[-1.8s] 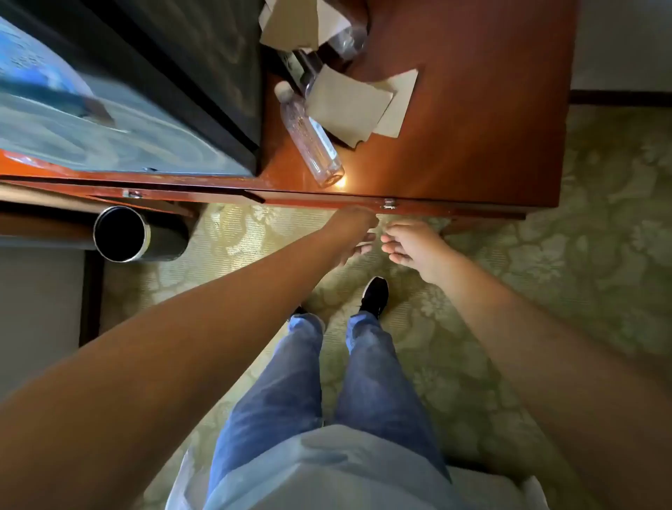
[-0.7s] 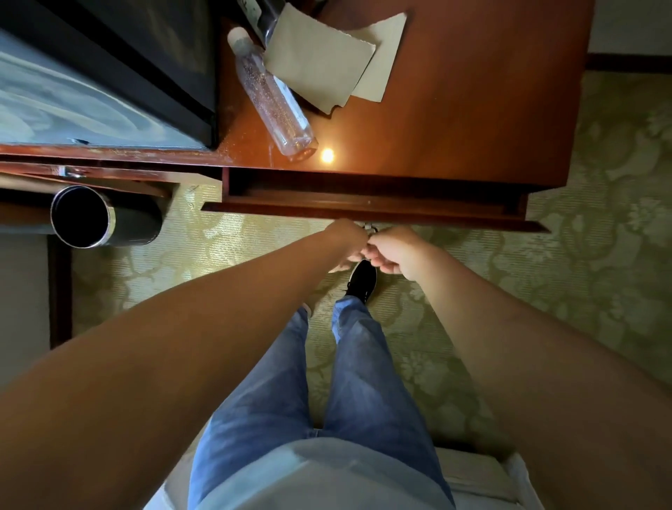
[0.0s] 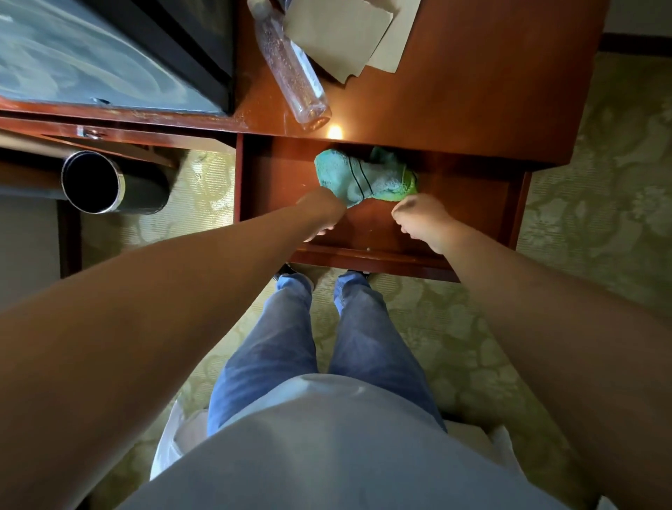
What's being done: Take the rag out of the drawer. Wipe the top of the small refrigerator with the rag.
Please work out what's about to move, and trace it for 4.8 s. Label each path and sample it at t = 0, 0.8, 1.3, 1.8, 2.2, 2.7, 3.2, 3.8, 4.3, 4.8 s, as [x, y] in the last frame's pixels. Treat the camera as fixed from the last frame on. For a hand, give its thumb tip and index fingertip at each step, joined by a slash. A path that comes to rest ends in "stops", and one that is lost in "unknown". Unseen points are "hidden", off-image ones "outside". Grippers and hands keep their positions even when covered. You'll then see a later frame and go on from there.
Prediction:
green and blue rag: [364, 177] [351, 184] [378, 185] [416, 228] [404, 209] outside hidden hidden hidden hidden
red-brown wooden drawer: [373, 229] [373, 229] [372, 228] [378, 168] [380, 155] stops
left hand: [335, 208]/[336, 215] [338, 226]/[336, 241] [341, 253]/[342, 261] [329, 194]/[340, 190] [326, 177]/[339, 164] outside unknown
right hand: [401, 217]/[399, 220] [371, 195]/[369, 170] [399, 191]/[400, 172] [414, 217]/[402, 186] [410, 198]/[412, 177] outside unknown

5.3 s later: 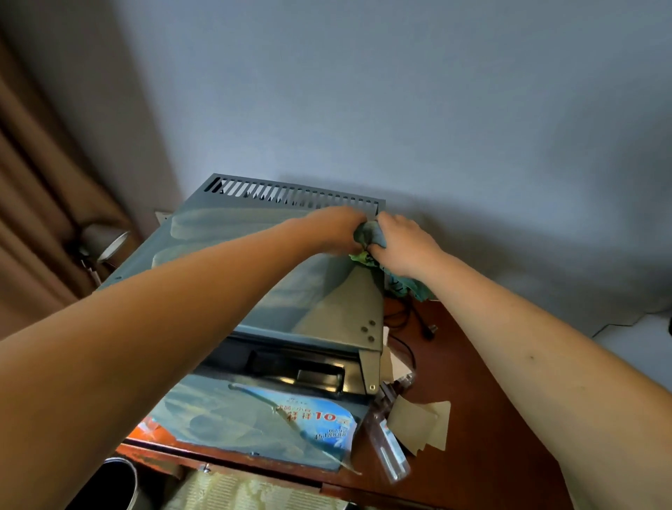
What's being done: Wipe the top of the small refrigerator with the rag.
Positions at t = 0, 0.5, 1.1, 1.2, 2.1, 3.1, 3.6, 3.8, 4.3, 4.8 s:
green and blue rag: [391, 278] [386, 242] [386, 319] [388, 339] [356, 332] [338, 341] [311, 345] [302, 313] [331, 320] [345, 323]
left hand: [359, 245]/[356, 237] [362, 214]/[359, 205] [351, 285]/[347, 269] [345, 305]/[341, 283] [316, 297]/[333, 270] [286, 308]/[304, 282] [269, 300]/[281, 283] [270, 269]/[284, 254] [297, 277]/[310, 264] [310, 281]/[319, 268]
right hand: [371, 246]/[379, 228] [373, 216]/[381, 201] [362, 288]/[376, 267] [357, 305]/[373, 286] [321, 295]/[337, 279] [289, 306]/[311, 288] [270, 304]/[288, 284] [273, 272]/[294, 264] [298, 282]/[315, 272] [309, 285]/[323, 271]

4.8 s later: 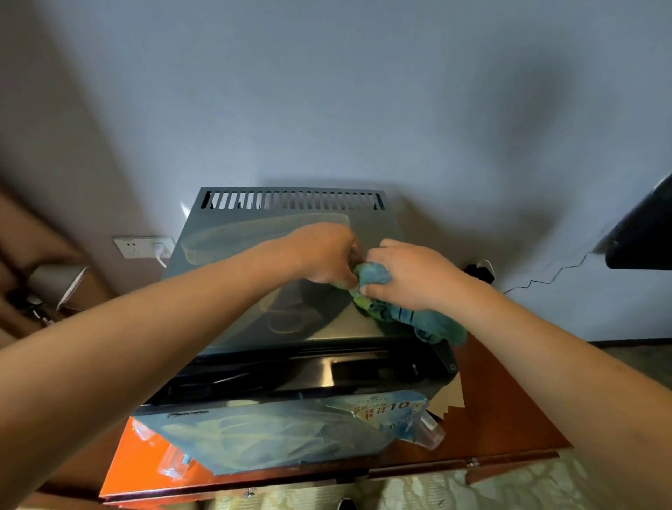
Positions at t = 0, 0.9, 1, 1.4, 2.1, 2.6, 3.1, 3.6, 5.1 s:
green and blue rag: [401, 314] [386, 261] [393, 273] [379, 242] [388, 253] [365, 231] [358, 231] [355, 236] [348, 240]
left hand: [358, 282]/[359, 268] [351, 238]/[346, 230] [352, 250]/[350, 244] [346, 222]/[340, 209] [348, 240]/[342, 228] [331, 210]/[325, 203] [322, 221]/[312, 215] [319, 230]/[308, 215] [311, 231]/[300, 219]
right hand: [359, 286]/[365, 269] [350, 238]/[353, 225] [355, 253]/[358, 241] [347, 222]/[350, 211] [356, 243]/[367, 238] [333, 209]/[345, 208] [326, 221]/[338, 211] [325, 233]/[321, 219] [313, 230]/[322, 222]

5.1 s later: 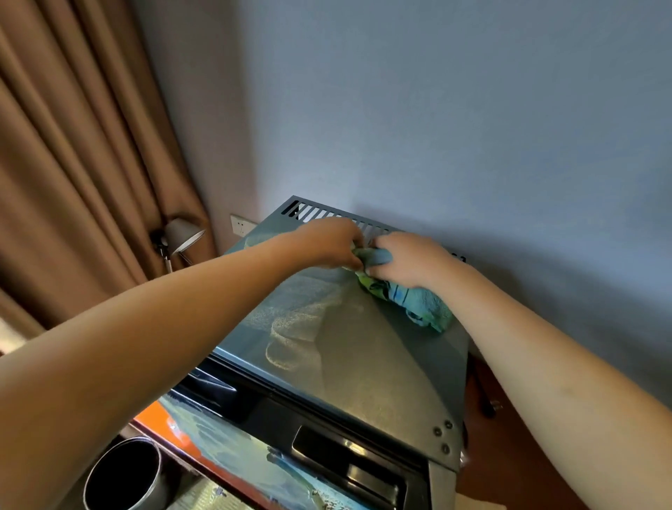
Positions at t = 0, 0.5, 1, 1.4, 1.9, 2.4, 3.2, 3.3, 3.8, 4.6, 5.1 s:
green and blue rag: [400, 295] [394, 345] [388, 346] [389, 275] [379, 274] [376, 295] [349, 272] [348, 273] [354, 286] [348, 328] [349, 330]
left hand: [363, 270]/[360, 254] [352, 307]/[351, 288] [341, 312]/[335, 293] [352, 262]/[342, 250] [338, 255]/[330, 243] [328, 270]/[314, 263] [312, 238]/[307, 231] [314, 241]/[310, 230] [319, 250]/[320, 236] [304, 289]/[306, 267] [305, 290]/[306, 274]
right hand: [364, 270]/[377, 266] [353, 314]/[363, 303] [345, 317]/[348, 298] [355, 268]/[349, 247] [342, 260]/[337, 239] [336, 275]/[321, 255] [317, 234]/[324, 227] [315, 240]/[325, 231] [321, 247]/[334, 245] [305, 292]/[302, 261] [306, 294]/[320, 277]

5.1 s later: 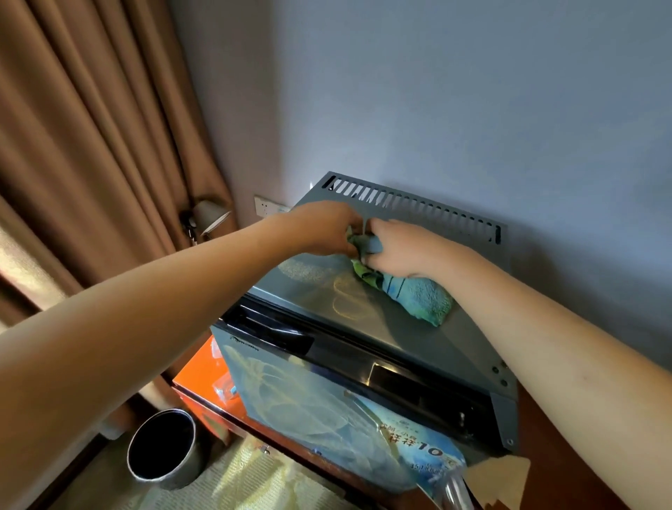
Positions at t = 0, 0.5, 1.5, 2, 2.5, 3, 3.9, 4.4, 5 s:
green and blue rag: [401, 288] [408, 305] [384, 374] [390, 329] [371, 333] [357, 351] [346, 304] [314, 315] [283, 310]
left hand: [360, 253]/[358, 239] [373, 255]/[380, 247] [353, 304]/[359, 291] [362, 273]/[370, 261] [350, 270]/[361, 259] [319, 292]/[321, 281] [307, 258]/[310, 241] [276, 268]/[280, 249] [245, 261]/[249, 248]
right hand: [361, 256]/[372, 241] [376, 264]/[392, 247] [358, 310]/[377, 291] [368, 280]/[386, 265] [354, 277]/[372, 266] [319, 301]/[333, 280] [307, 266]/[318, 250] [275, 271]/[286, 254] [245, 265]/[260, 248]

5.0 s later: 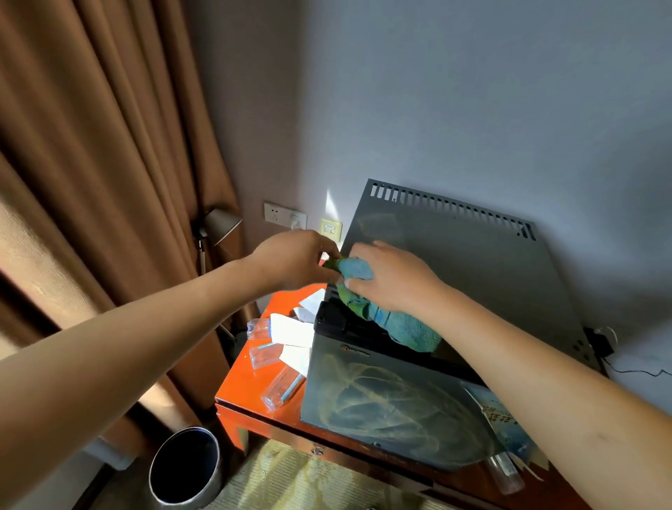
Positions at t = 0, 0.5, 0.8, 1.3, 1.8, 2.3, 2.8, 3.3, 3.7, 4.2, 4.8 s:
green and blue rag: [385, 317] [410, 338] [399, 294] [430, 328] [424, 279] [444, 297] [430, 242] [432, 274] [411, 234] [407, 234] [403, 231]
left hand: [342, 273]/[337, 260] [369, 288]/[370, 272] [367, 250]/[368, 234] [392, 281]/[392, 270] [392, 236]/[393, 231] [403, 263]/[394, 255] [402, 210]/[397, 203] [398, 232]/[396, 224] [382, 201]/[380, 192] [373, 203]/[368, 194] [368, 202]/[358, 198]
right hand: [345, 277]/[351, 260] [374, 296]/[381, 275] [369, 254]/[375, 244] [396, 292]/[401, 275] [398, 243]/[406, 239] [407, 271]/[407, 251] [406, 213]/[415, 208] [403, 240]/[411, 229] [387, 205]/[392, 194] [378, 207]/[384, 197] [374, 204]/[377, 194]

